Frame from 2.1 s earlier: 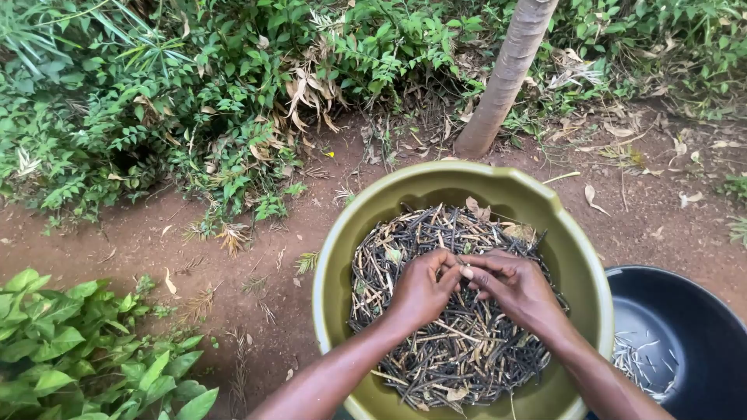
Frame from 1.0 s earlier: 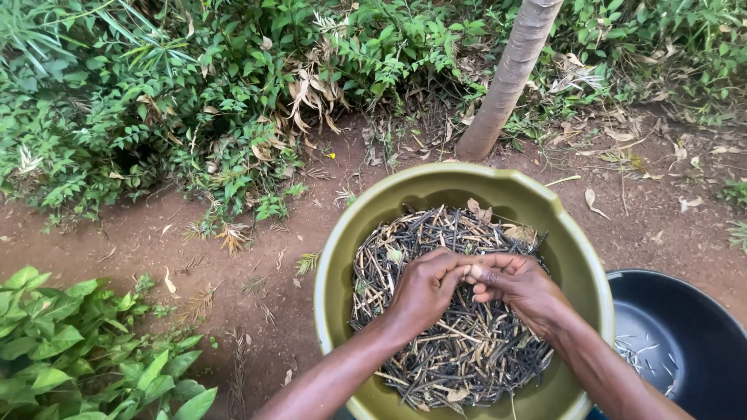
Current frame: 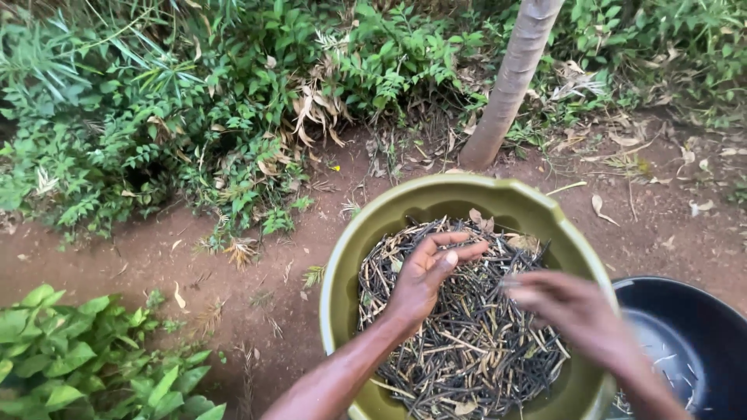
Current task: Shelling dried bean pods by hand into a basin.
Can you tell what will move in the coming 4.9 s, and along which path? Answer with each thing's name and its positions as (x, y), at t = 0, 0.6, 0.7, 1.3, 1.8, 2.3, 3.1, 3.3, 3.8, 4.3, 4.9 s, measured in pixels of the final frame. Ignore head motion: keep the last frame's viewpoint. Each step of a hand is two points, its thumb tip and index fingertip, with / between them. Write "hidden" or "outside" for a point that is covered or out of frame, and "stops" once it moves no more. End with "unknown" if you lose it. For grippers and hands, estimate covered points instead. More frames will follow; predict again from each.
short dark bean pod: (456, 247) (470, 271) (469, 272) (469, 272) (467, 271) (469, 267) stops
left hand: (457, 249)/(468, 235) (467, 266)/(470, 264) (465, 264)/(468, 261) (466, 264)/(469, 259) (465, 266)/(467, 263) (464, 267)/(463, 264) (466, 271)/(469, 266) (469, 270)/(470, 266) (463, 268)/(463, 266) (464, 272)/(467, 272) (470, 276)/(467, 261)
right hand: (530, 296)/(523, 281) (477, 286)/(465, 278) (474, 287)/(468, 283) (475, 284)/(466, 273) (477, 280)/(466, 277) (475, 277)/(464, 278) (483, 272)/(473, 280) (478, 274)/(472, 288) (477, 278)/(470, 271) (481, 273)/(475, 281) (485, 274)/(477, 277)

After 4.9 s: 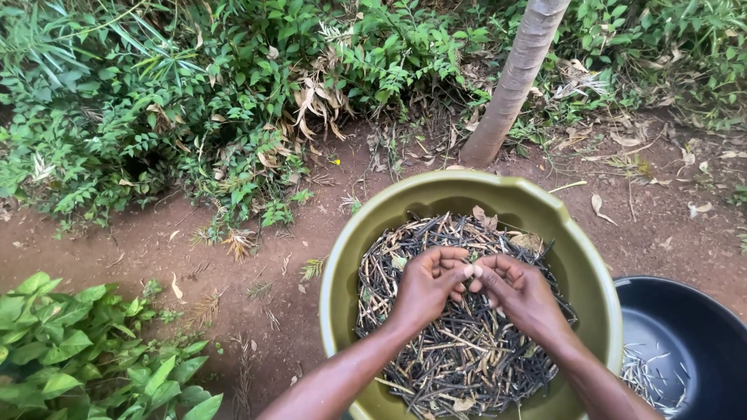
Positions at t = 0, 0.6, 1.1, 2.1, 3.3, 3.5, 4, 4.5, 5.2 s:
left hand: (468, 274)/(465, 258) (457, 261)/(461, 255) (466, 271)/(467, 262) (458, 269)/(460, 273) (492, 327)/(504, 320) (468, 320)/(504, 326) (443, 291)/(446, 286) (397, 267)/(397, 269) (403, 253)/(400, 250)
right hand: (482, 271)/(475, 274) (486, 264)/(478, 259) (484, 272)/(477, 261) (486, 269)/(479, 258) (627, 268)/(617, 250) (746, 311)/(745, 301) (529, 344)/(522, 306) (489, 342)/(487, 309) (443, 375)/(421, 359)

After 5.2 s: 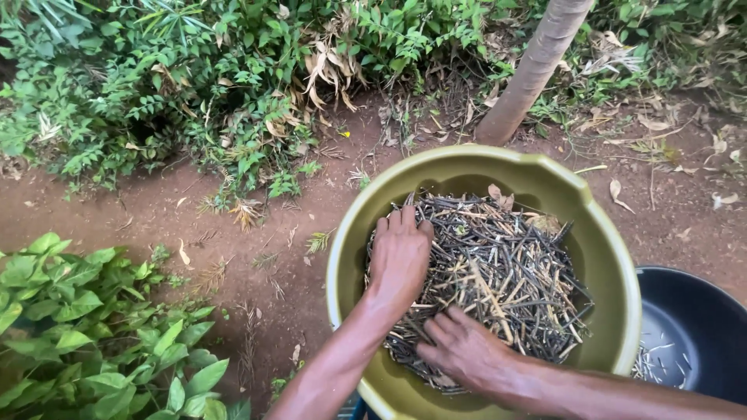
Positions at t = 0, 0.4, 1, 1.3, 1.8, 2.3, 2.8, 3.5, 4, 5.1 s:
handful of dried bean pods: (439, 352) (467, 274) (488, 254) (475, 256) hidden hidden hidden hidden hidden hidden
tan dried bean pod: hidden hidden hidden hidden (473, 259) (460, 255) (473, 249) (477, 252) (463, 233) (452, 226)
thin dark bean pod: hidden hidden hidden hidden hidden hidden hidden (466, 277) (463, 271) (479, 240)
left hand: (414, 236)/(411, 233) (435, 220)/(435, 214) (471, 248)/(473, 224) (448, 249)/(458, 250) (473, 256)/(475, 248) (459, 242)/(457, 241) (472, 256)/(467, 251) (474, 247)/(465, 235) (466, 239)/(473, 243) (458, 234)/(462, 230)
right hand: (448, 360)/(427, 343) (466, 307)/(454, 276) (493, 276)/(495, 237) (484, 284)/(484, 240) (482, 272)/(484, 235) (488, 283)/(479, 253) (476, 278)/(464, 269) (471, 284)/(469, 307) (483, 273)/(466, 286) (501, 260)/(481, 239)

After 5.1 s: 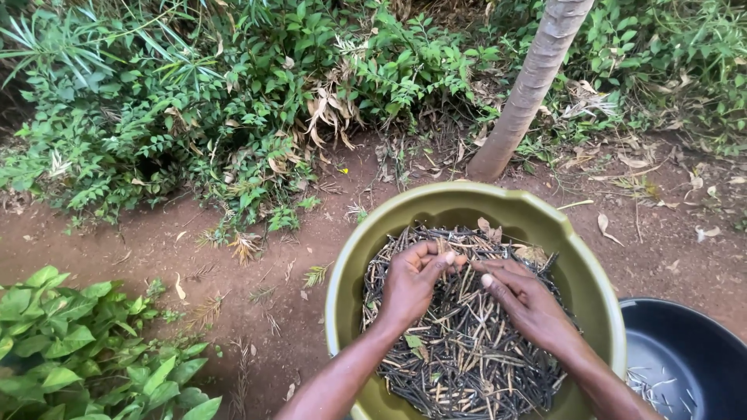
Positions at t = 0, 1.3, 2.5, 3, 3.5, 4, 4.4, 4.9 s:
tan dried bean pod: (444, 252) (443, 268) stops
thin dark bean pod: (469, 265) (472, 284) (472, 290) (472, 285) (474, 286) (470, 285) (470, 285) (478, 277)
left hand: (449, 259)/(453, 256) (470, 277)/(468, 277) (473, 278)/(469, 280) (469, 274)/(467, 275) (473, 281)/(471, 278) (469, 275)/(465, 279) (467, 275)/(465, 283) (466, 272)/(465, 274)
right hand: (490, 283)/(471, 264) (475, 295)/(470, 289) (473, 303)/(478, 298) (482, 295)/(476, 297) (474, 290)/(473, 289) (475, 295)/(477, 293) (476, 296)/(478, 293) (485, 286)/(504, 304)

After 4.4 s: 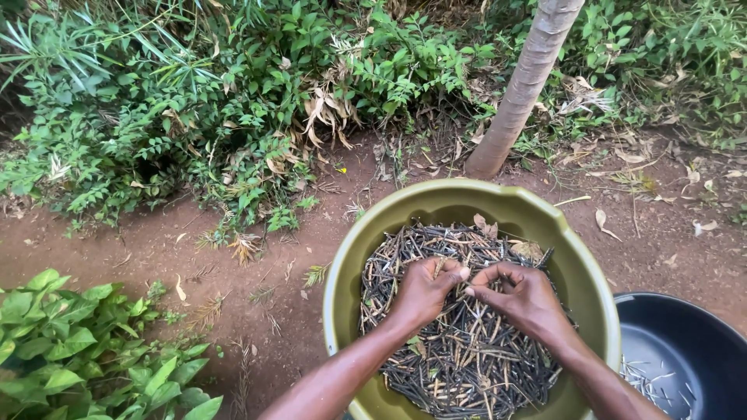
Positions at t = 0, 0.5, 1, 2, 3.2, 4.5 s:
tan dried bean pod: (438, 268) (434, 266) (433, 266) (456, 260) (459, 273) (461, 274)
left hand: (462, 271)/(460, 279) (461, 268)/(460, 270) (457, 267)/(460, 268) (462, 272)/(478, 271) (458, 267)/(457, 266) (460, 269)/(459, 271)
right hand: (472, 292)/(474, 288) (480, 282)/(500, 299) (467, 300)/(466, 269) (715, 338)/(706, 330) (463, 287)/(458, 282) (468, 279)/(459, 287)

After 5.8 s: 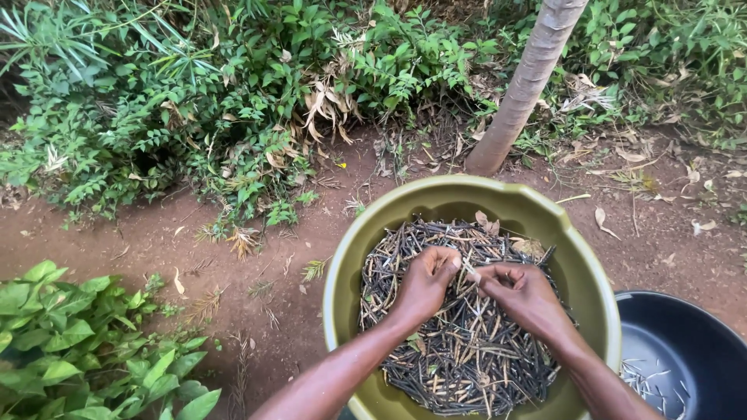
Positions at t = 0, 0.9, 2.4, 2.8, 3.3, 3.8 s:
left hand: (456, 262)/(458, 257) (456, 260)/(455, 262) (467, 279)/(466, 277) (469, 283)/(470, 273) (458, 265)/(459, 263) (462, 268)/(463, 265)
right hand: (478, 278)/(471, 279) (483, 270)/(470, 282) (479, 295)/(469, 281) (474, 294)/(467, 265) (492, 270)/(480, 251) (481, 281)/(478, 271)

